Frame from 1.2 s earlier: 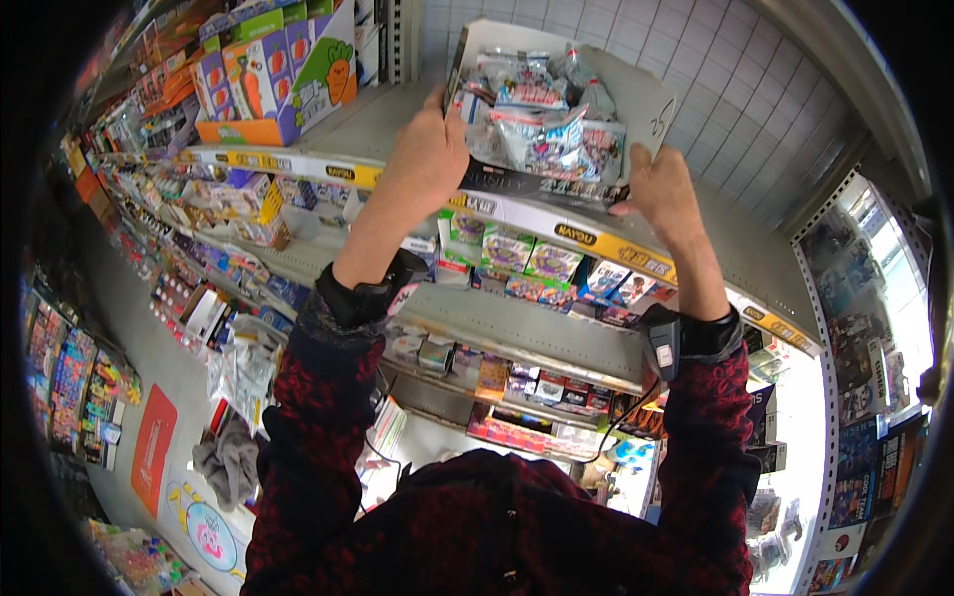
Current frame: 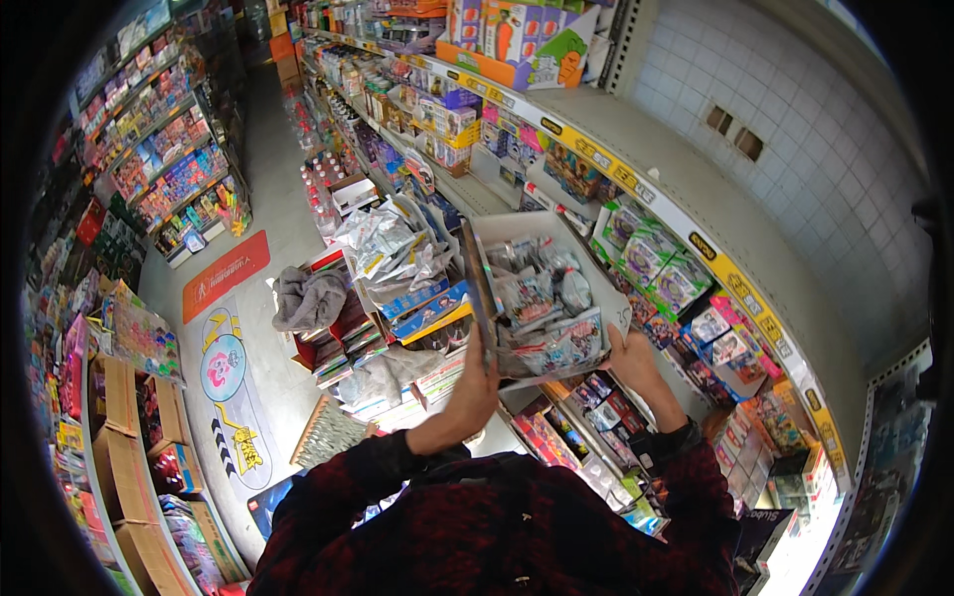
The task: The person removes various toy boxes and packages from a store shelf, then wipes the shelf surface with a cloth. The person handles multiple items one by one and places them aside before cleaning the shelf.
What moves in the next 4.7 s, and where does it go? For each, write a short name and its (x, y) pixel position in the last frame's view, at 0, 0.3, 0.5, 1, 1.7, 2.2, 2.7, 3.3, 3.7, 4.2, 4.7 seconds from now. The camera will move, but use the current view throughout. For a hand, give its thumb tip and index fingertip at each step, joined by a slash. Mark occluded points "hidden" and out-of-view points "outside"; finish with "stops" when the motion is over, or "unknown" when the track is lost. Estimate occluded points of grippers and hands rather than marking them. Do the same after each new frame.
white cardboard box of silver toy packets: (543, 297) (543, 273) (545, 257) (528, 230) (483, 222) (483, 211) stops
left hand: (495, 362)/(473, 323) (523, 342)/(499, 308) (535, 332)/(510, 297) (522, 306)/(495, 273) (490, 290)/(461, 271) (489, 284)/(485, 293) (628, 376)/(668, 366) outside (570, 442)/(588, 425) (439, 573)/(383, 588) (674, 586)/outside
right hand: (606, 326)/(606, 340) (606, 298)/(612, 314) (612, 279)/(616, 301) (600, 260)/(604, 267) (538, 246)/(543, 245) (550, 260)/(557, 250) (627, 361)/(626, 348) (636, 395)/(632, 390) (615, 402)/(613, 393) (606, 410)/(603, 405) (603, 426)/(601, 422)

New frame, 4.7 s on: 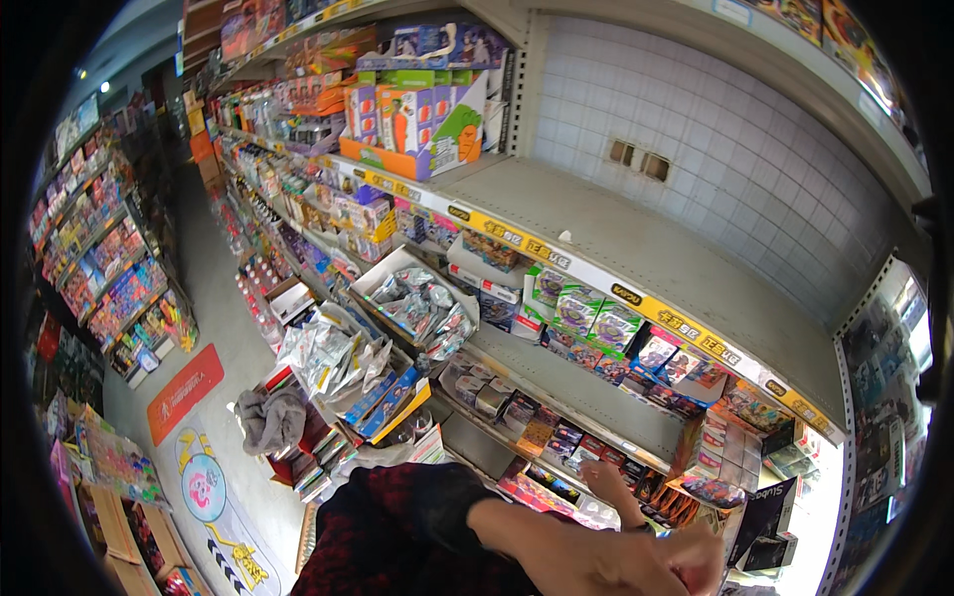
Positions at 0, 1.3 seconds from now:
left hand: outside (411, 507)/(408, 494)
right hand: (583, 470)/(580, 467) (567, 490)/(580, 499)

